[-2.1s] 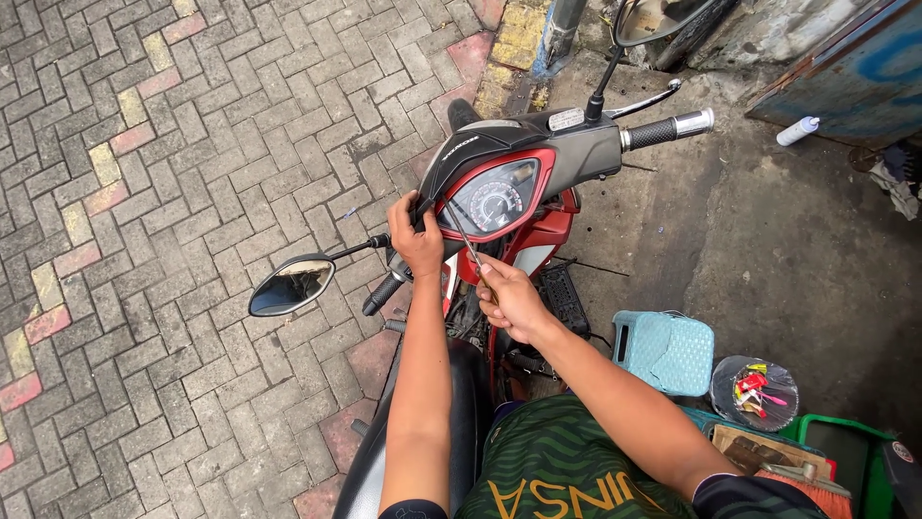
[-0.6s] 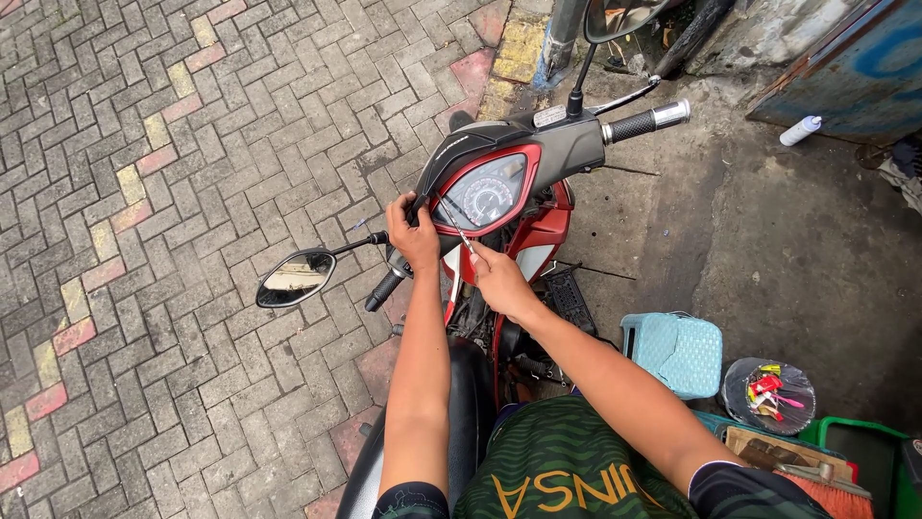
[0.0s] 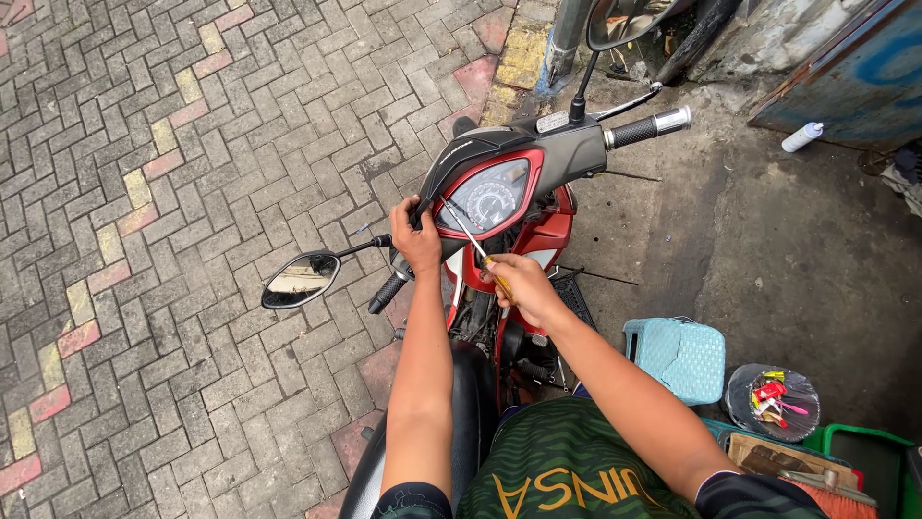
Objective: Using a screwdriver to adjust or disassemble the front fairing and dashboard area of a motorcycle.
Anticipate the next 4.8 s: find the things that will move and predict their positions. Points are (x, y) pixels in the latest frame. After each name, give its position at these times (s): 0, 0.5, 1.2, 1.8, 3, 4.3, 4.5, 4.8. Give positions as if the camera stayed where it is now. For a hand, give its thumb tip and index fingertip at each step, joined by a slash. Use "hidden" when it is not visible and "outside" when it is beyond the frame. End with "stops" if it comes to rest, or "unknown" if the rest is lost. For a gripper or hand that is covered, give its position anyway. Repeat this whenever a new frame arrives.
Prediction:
right hand: (490, 265)/(487, 260) (491, 266)/(483, 273) (490, 265)/(476, 275) stops

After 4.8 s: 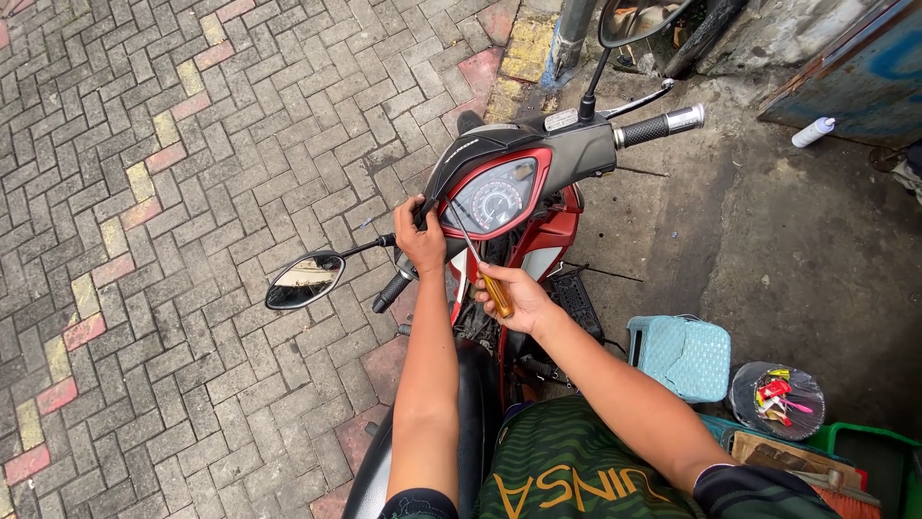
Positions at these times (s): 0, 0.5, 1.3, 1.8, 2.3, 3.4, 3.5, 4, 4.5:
left hand: (433, 199)/(423, 199) (433, 199)/(423, 199) (434, 199)/(423, 199) (431, 200)/(424, 199) (433, 201)/(424, 200) (432, 199)/(422, 200) (433, 200)/(422, 200) (428, 244)/(424, 239) (442, 208)/(452, 213)

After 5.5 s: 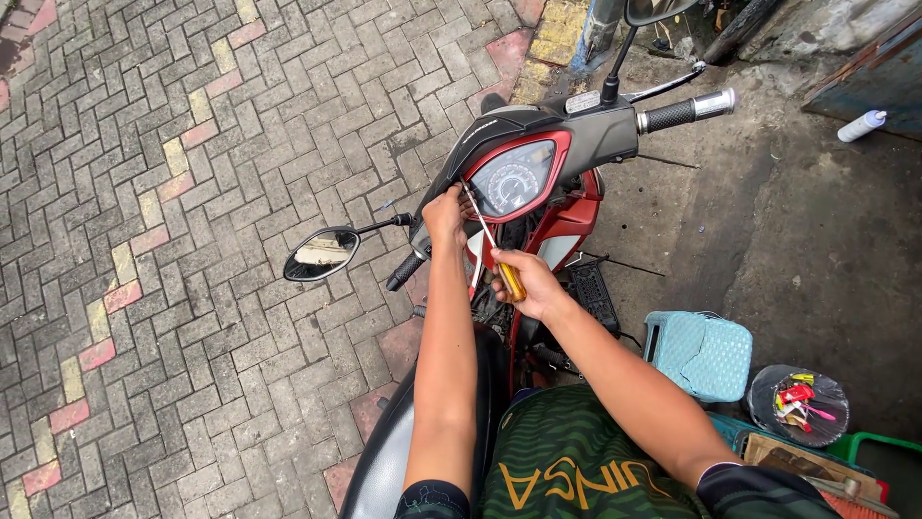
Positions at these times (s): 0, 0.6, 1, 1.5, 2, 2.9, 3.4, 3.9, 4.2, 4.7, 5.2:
yellow-handled screwdriver: (493, 244) (493, 246) (492, 246) (490, 245) (491, 246) (490, 248) (490, 248) (490, 249) (537, 260) (564, 268) (566, 267)
right hand: (494, 251)/(492, 263) (501, 250)/(487, 262) (499, 247)/(486, 262) (498, 247)/(485, 261) (500, 249)/(485, 263) (495, 252)/(485, 265) (496, 252)/(483, 263) (491, 253)/(487, 264) (520, 277)/(528, 285) (546, 289)/(557, 298) (549, 288)/(560, 297)

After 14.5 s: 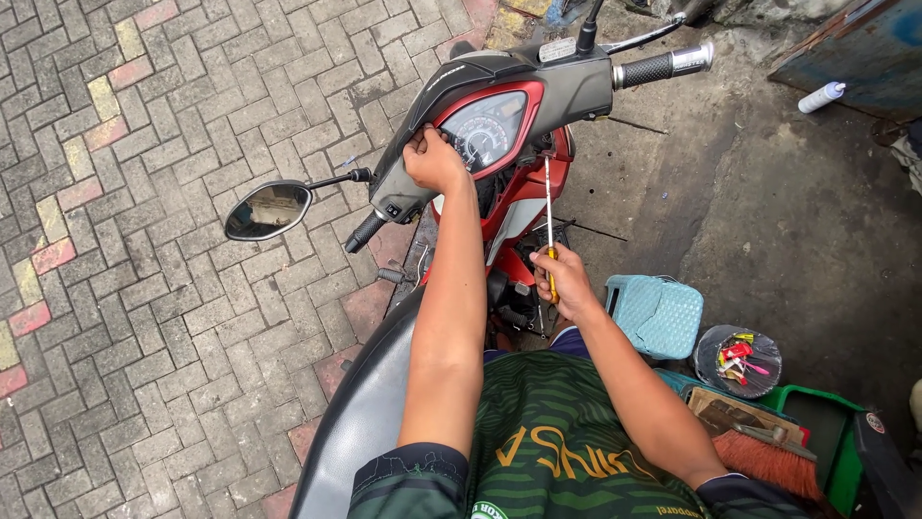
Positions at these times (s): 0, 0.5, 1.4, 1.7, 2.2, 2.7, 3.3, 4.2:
yellow-handled screwdriver: (550, 235) (549, 231) (548, 233) (548, 233) (550, 232) (548, 232) (532, 220) (474, 255)
small black fastener: hidden hidden hidden hidden hidden hidden (469, 256) (467, 303)
left hand: (429, 129)/(429, 132) (427, 134)/(433, 134) (427, 135)/(431, 134) (426, 131)/(432, 131) (431, 134)/(433, 134) (429, 133)/(434, 134) (460, 244)/(460, 239) (462, 311)/(458, 300)
right hand: (532, 254)/(538, 258) (531, 252)/(537, 255) (530, 254)/(536, 256) (531, 254)/(536, 256) (532, 254)/(538, 257) (530, 253)/(536, 255) (523, 258)/(521, 249) (483, 308)/(478, 300)

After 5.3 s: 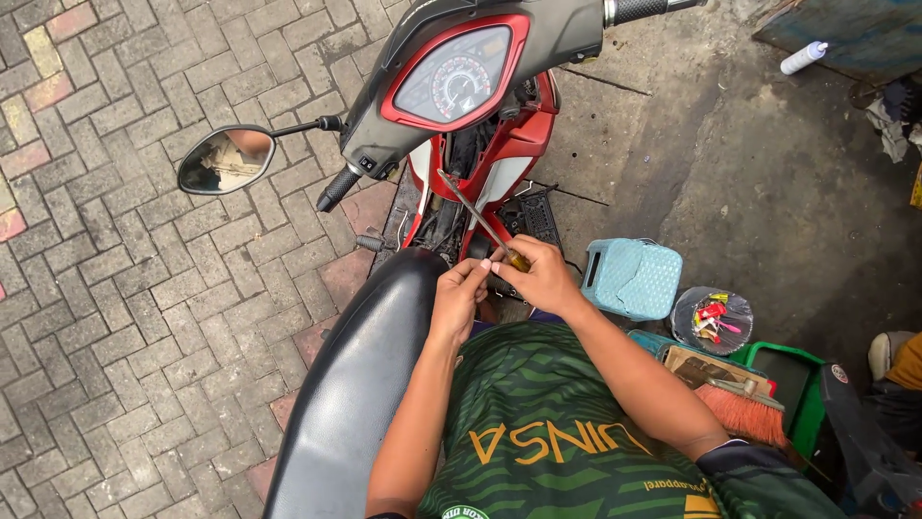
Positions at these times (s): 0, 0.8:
yellow-handled screwdriver: (484, 225) (497, 208)
left hand: (488, 263)/(492, 272) (498, 244)/(504, 243)
right hand: (496, 266)/(494, 258) (505, 248)/(509, 242)

